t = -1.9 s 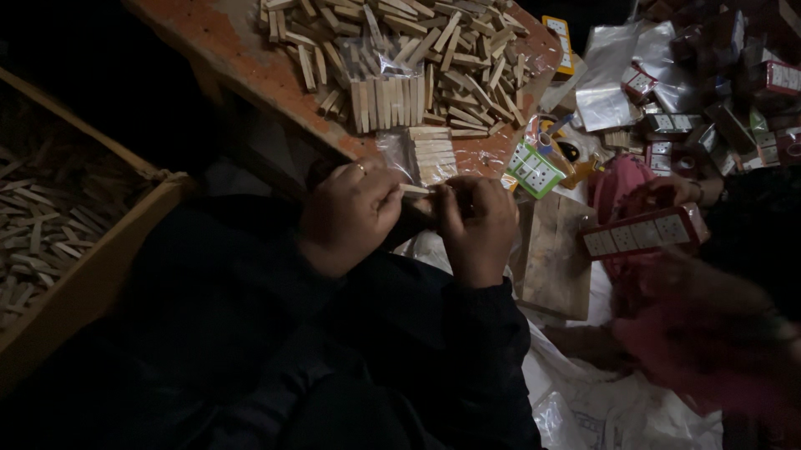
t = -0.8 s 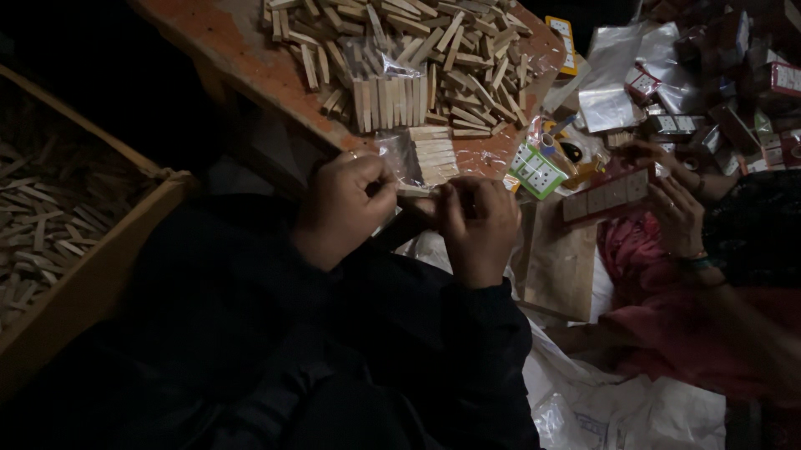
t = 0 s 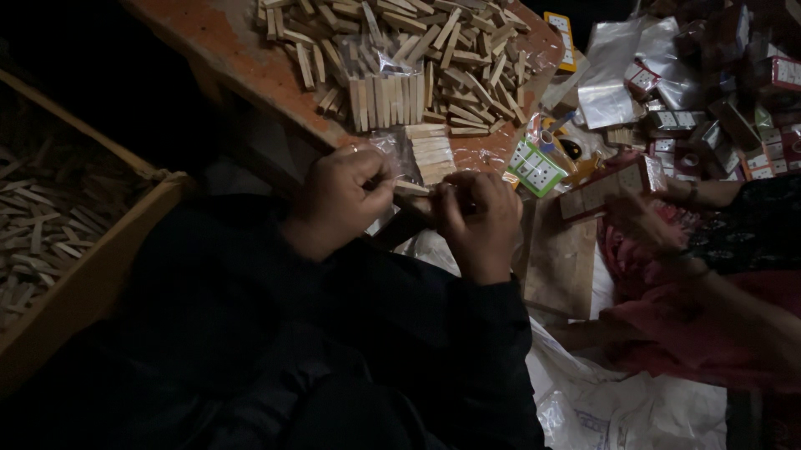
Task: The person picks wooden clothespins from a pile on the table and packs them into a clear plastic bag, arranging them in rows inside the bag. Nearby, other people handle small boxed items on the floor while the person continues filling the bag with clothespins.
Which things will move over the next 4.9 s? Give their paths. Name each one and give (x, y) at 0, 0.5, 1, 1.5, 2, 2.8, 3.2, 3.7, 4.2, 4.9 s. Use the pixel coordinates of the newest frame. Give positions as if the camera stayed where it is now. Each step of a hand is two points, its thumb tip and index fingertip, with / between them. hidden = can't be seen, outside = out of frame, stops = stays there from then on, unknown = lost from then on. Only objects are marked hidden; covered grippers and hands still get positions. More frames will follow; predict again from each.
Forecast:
left hand: (391, 178)/(384, 186) (387, 181)/(380, 187) (395, 187)/(392, 189) (390, 191)/(391, 188) (391, 191)/(389, 186) (391, 200)/(392, 192) (395, 196)/(394, 189) (393, 192)/(392, 187) (399, 196)/(396, 188) (388, 190)/(382, 190)

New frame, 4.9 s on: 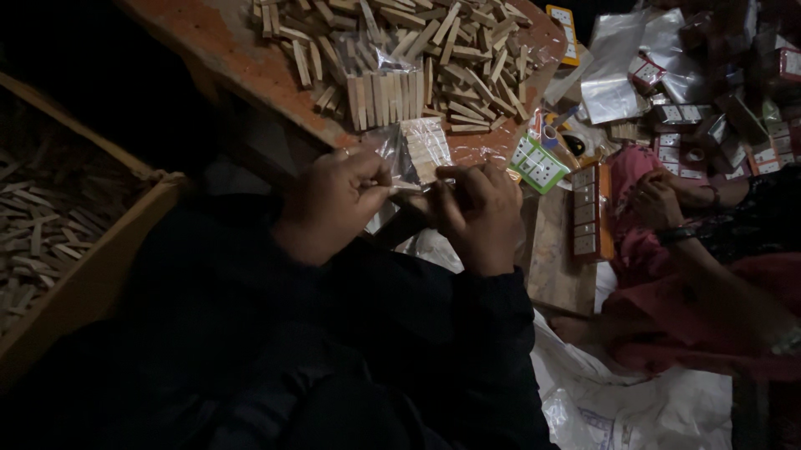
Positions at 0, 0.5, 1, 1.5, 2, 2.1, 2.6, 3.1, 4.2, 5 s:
wooden clothespin: (407, 186) (413, 189) (421, 195) (423, 204) (428, 196) (429, 197) (423, 196) (420, 197) (413, 191) (411, 188)
left hand: (388, 189)/(382, 189) (389, 199)/(390, 196) (405, 202)/(401, 200) (412, 215)/(419, 199) (406, 211)/(413, 191) (408, 212)/(413, 191) (399, 205)/(405, 197) (399, 201)/(400, 194) (392, 196)/(395, 193) (392, 194)/(380, 198)
right hand: (438, 187)/(442, 176) (443, 185)/(444, 175) (455, 190)/(468, 171) (428, 218)/(445, 206) (416, 218)/(442, 201) (414, 219)/(438, 201) (443, 208)/(456, 196) (452, 188)/(456, 177) (443, 184)/(450, 178) (441, 185)/(449, 179)

